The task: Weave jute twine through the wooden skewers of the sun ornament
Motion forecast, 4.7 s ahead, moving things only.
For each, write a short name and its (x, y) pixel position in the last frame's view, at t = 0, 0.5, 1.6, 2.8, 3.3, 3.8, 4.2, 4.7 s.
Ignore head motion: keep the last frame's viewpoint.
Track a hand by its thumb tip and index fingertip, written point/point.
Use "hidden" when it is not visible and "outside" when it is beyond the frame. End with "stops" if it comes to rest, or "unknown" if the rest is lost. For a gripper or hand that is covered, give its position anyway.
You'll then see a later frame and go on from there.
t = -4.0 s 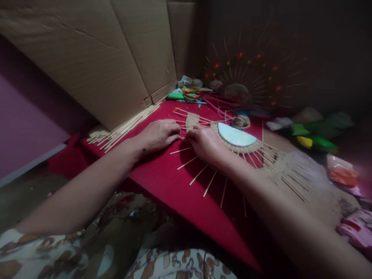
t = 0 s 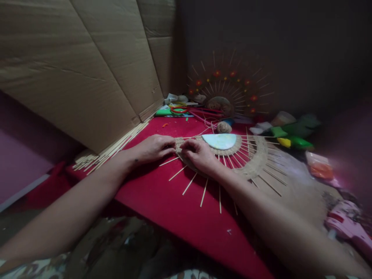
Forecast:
jute twine strand: (179, 143) (165, 139) (167, 142) (166, 136) (163, 132) (157, 139) (161, 133) (170, 128)
left hand: (177, 151)/(176, 153) (162, 154)/(156, 156) (165, 140)/(162, 141) (164, 137)/(163, 140) (160, 140)/(159, 142) (151, 139)/(150, 140) (156, 136)/(155, 139) (166, 129)/(166, 130)
right hand: (185, 151)/(179, 149) (174, 151)/(171, 153) (177, 146)/(174, 148) (172, 138)/(168, 140) (168, 136)/(168, 138) (170, 137)/(168, 138) (168, 137)/(168, 139) (172, 136)/(169, 136)

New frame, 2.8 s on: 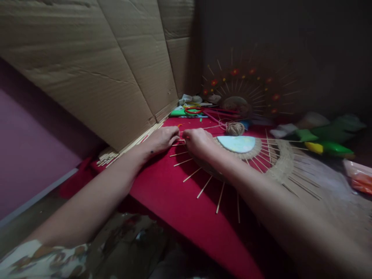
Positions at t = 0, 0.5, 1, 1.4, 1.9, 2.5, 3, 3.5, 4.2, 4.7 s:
jute twine strand: (181, 136) (178, 133) (171, 139) (175, 133) (184, 128) (186, 128) (178, 134) (176, 133) (175, 134) (176, 136)
left hand: (178, 137)/(177, 140) (174, 140)/(173, 142) (166, 139)/(165, 140) (170, 136)/(169, 139) (181, 129)/(180, 130) (184, 132)/(184, 133) (174, 139)/(173, 137) (170, 142)/(169, 142) (169, 145)/(167, 141) (172, 148)/(169, 143)

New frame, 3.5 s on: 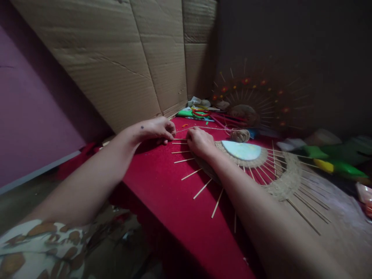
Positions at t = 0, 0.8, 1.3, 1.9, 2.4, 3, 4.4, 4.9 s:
jute twine strand: (181, 131) (180, 132) (181, 133) (197, 137) (191, 139) (191, 139) (192, 150) (187, 154)
left hand: (174, 140)/(173, 139) (172, 143)/(171, 138) (175, 145)/(173, 139) (199, 141)/(194, 138) (188, 141)/(190, 135) (189, 140)/(186, 140) (190, 153)/(193, 153) (187, 156)/(189, 158)

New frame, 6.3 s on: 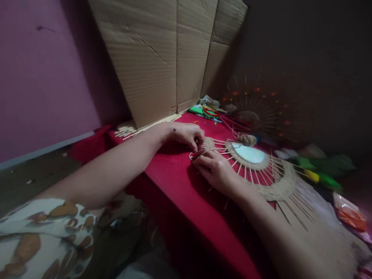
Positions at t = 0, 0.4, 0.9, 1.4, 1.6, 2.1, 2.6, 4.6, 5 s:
jute twine strand: (195, 154) (196, 156) (196, 157) (198, 157) (198, 157) (197, 149) (196, 155) (201, 142) (206, 146)
left hand: (197, 153)/(198, 153) (197, 157)/(193, 155) (194, 157)/(189, 155) (197, 160)/(194, 160) (197, 158)/(193, 158) (197, 147)/(196, 149) (191, 158)/(192, 155) (194, 137)/(196, 137) (201, 140)/(200, 139)
right hand: (196, 165)/(192, 167) (197, 165)/(193, 167) (197, 165)/(194, 168) (196, 167)/(193, 170) (196, 166)/(192, 170) (194, 168)/(189, 173) (205, 159)/(197, 159) (201, 160)/(197, 154) (210, 159)/(208, 163)

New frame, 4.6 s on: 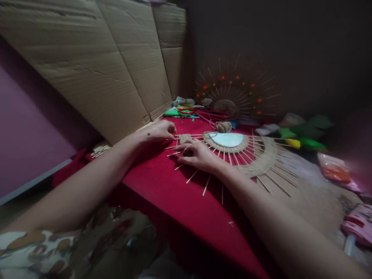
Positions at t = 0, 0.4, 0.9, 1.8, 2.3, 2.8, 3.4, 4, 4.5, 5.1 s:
jute twine strand: (177, 142) (183, 144) (186, 147) (198, 154) (203, 164) (204, 169) (196, 174) (199, 175) (201, 175) (221, 164)
left hand: (171, 139)/(174, 138) (178, 140)/(179, 139) (179, 138)/(179, 137) (182, 138)/(184, 136) (198, 166)/(199, 167) (190, 170)/(193, 173) (194, 174)/(188, 178) (199, 176)/(189, 177) (192, 173)/(187, 177) (186, 149)/(183, 147)
right hand: (178, 159)/(174, 154) (187, 155)/(185, 159) (189, 157)/(186, 162) (198, 166)/(195, 170) (203, 176)/(198, 180) (203, 184)/(196, 185) (196, 197)/(191, 201) (197, 196)/(193, 203) (209, 190)/(205, 196) (225, 173)/(226, 175)

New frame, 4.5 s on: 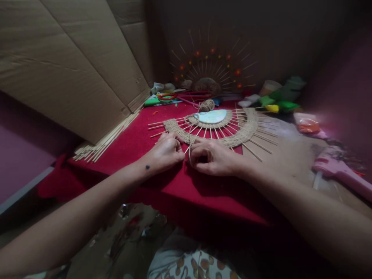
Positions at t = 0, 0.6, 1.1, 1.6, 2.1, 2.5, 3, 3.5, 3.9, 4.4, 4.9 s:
jute twine strand: (189, 153) (207, 140) (213, 138) (222, 143) (222, 141) (218, 149) (219, 162) (219, 159) (228, 143) (229, 141) (233, 143)
left hand: (182, 154)/(178, 159) (172, 134)/(170, 132) (202, 146)/(202, 147) (206, 151)/(203, 151) (213, 157)/(210, 160) (212, 157)/(211, 160) (212, 161)/(209, 162) (212, 158)/(214, 161) (207, 145)/(210, 145) (214, 146)/(214, 147) (219, 148)/(218, 145)
right hand: (199, 164)/(195, 171) (212, 147)/(213, 149) (213, 147)/(216, 147) (225, 154)/(226, 153) (225, 134)/(233, 143) (226, 155)/(221, 159) (225, 175)/(220, 180) (229, 173)/(231, 182) (234, 141)/(231, 144) (234, 142)/(231, 145) (243, 150)/(240, 155)

